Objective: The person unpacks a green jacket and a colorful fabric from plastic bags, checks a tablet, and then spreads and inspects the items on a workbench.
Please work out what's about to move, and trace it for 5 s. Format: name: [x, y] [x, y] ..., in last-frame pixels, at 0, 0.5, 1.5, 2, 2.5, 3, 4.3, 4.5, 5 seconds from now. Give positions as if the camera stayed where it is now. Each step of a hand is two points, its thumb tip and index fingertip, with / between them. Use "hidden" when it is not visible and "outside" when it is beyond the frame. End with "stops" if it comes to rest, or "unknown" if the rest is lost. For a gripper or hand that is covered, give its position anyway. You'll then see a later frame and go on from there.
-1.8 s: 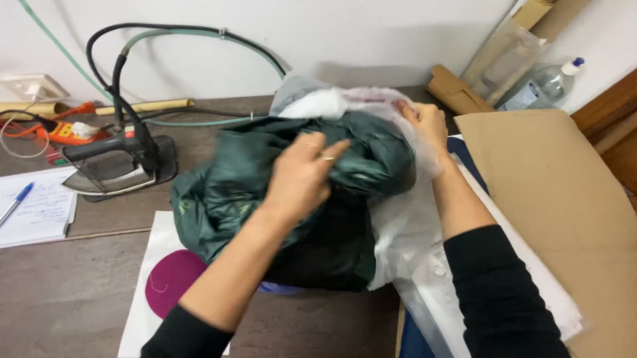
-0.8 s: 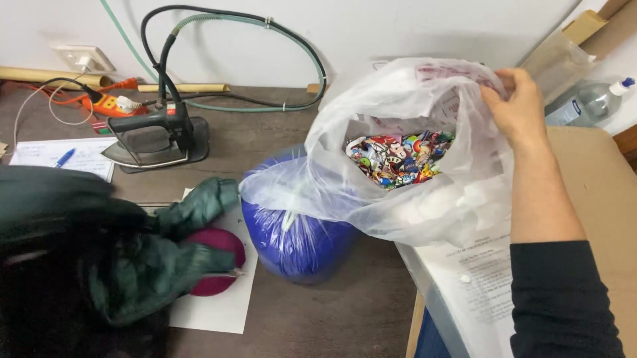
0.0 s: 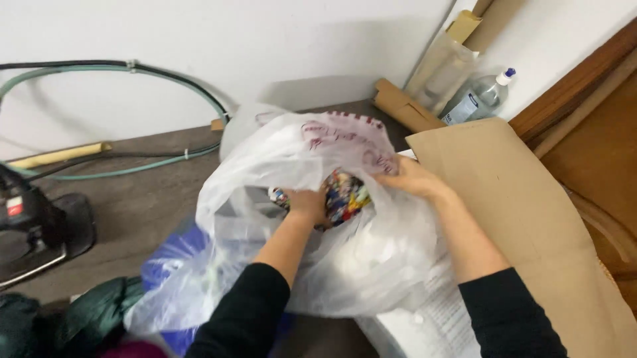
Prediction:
white plastic bag with red print: [323, 214] [317, 199] [246, 326] [337, 72] [311, 103] stops
colorful cartoon-print fabric: [333, 197] [327, 192] outside outside outside outside outside outside outside
knotted clear bag of blue fabric: [199, 283] [199, 283] [199, 283] [199, 283] [224, 302] [268, 216] [221, 230] stops
blank white paper sheet: outside outside outside outside outside outside outside outside [244, 236]
left hand: [327, 226]/[327, 178] [304, 203]/[304, 173] outside outside outside outside outside outside outside
right hand: [369, 182]/[377, 166] [388, 140]/[384, 146] [243, 218]/[227, 191] [428, 67]/[441, 41] [224, 298]/[198, 266] [259, 179]/[256, 160] [205, 354]/[231, 330] [191, 352]/[216, 338] [292, 219]/[300, 219]

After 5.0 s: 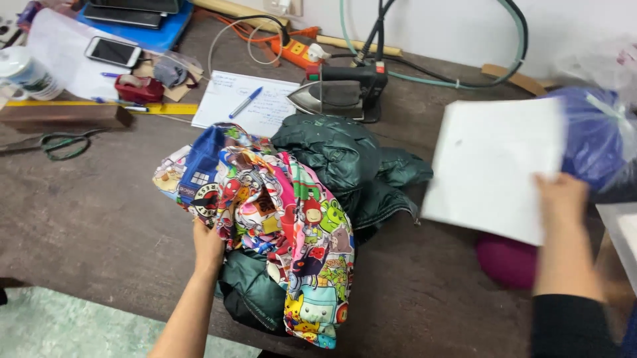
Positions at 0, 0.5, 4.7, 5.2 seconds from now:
colorful cartoon-print fabric: [267, 219] [288, 224] [248, 213] [248, 213]
blank white paper sheet: [495, 167] [489, 135] stops
right hand: [533, 177]/[541, 180] [370, 236]/[379, 201] [243, 17]/[243, 0] [482, 141]/[480, 147]

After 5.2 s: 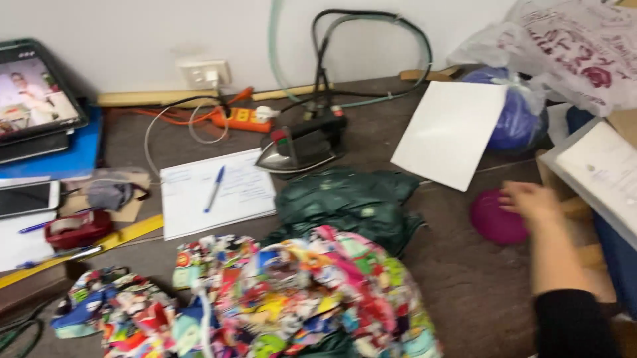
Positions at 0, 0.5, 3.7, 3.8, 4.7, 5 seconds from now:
blank white paper sheet: [450, 132] hidden hidden [85, 267] [32, 70] [81, 71]
right hand: [508, 183]/[505, 187] [523, 214]/[529, 215] [89, 140]/[99, 122] [61, 202]/[59, 187] [90, 51]/[95, 46] [108, 50]/[110, 47]

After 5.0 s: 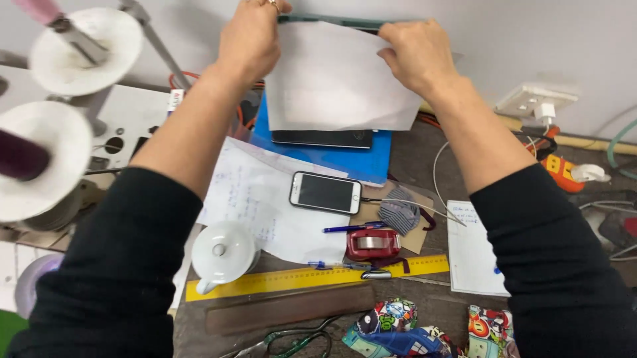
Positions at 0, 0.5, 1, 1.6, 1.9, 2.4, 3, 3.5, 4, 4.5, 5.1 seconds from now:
blank white paper sheet: [343, 78] [342, 76] [347, 76] [349, 74] [350, 75] [349, 75] [347, 75] [347, 69] [342, 72] [338, 71] [332, 96]
left hand: [265, 31]/[286, 8] [266, 34]/[278, 23] [257, 41]/[271, 36] [259, 39]/[272, 35] [262, 38]/[275, 37] [268, 34]/[277, 35] [276, 46]/[259, 10] [280, 114]/[268, 106] [276, 117]/[270, 110] [270, 109]/[261, 100] [277, 198]/[264, 159]
right hand: [381, 49]/[389, 46] [376, 68]/[375, 32] [327, 146]/[326, 134] [325, 149]/[324, 129] [323, 149]/[324, 128] [324, 149]/[323, 129] [325, 151]/[324, 127] [405, 118]/[417, 125] [394, 121]/[398, 119] [389, 128]/[392, 123] [477, 173]/[476, 161]

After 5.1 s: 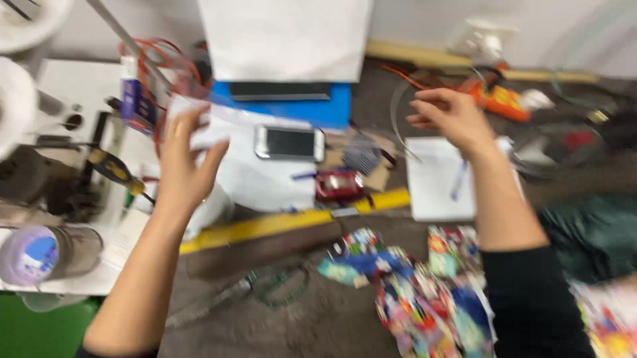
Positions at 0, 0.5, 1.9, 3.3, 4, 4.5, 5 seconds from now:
dark green puffer jacket: [592, 239] [592, 239] [592, 239] [592, 239] [592, 239] [573, 293] [573, 286]
colorful cartoon-print fabric: [438, 298] [438, 298] [564, 337] outside outside outside outside
left hand: [226, 144]/[207, 106] outside/[289, 356] [521, 307]/[512, 295] outside outside/[469, 325] outside/[615, 300] [560, 278]/[543, 267]
right hand: [417, 106]/[418, 96] outside outside outside outside outside outside

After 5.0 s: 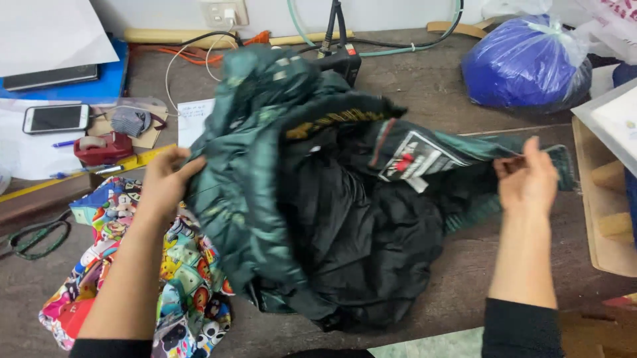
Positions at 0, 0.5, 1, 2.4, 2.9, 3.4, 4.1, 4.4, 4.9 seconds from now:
dark green puffer jacket: [318, 194] [314, 210] [322, 203] [351, 179] [409, 168] [360, 194] [318, 146] [361, 162] [369, 169]
left hand: [208, 160]/[199, 156] [190, 175]/[185, 154] [252, 163]/[243, 144] [260, 66]/[250, 88] [106, 125]/[105, 134] [198, 206]/[215, 212] [77, 245]/[77, 193] [214, 252]/[213, 278] [244, 266]/[240, 260]
right hand: [532, 137]/[533, 158] [493, 211]/[477, 218] [525, 200]/[543, 195] [509, 188]/[521, 181] [620, 140]/outside [525, 207]/[523, 209] [339, 218]/[328, 200] [456, 184]/[435, 178] [541, 157]/[494, 146]

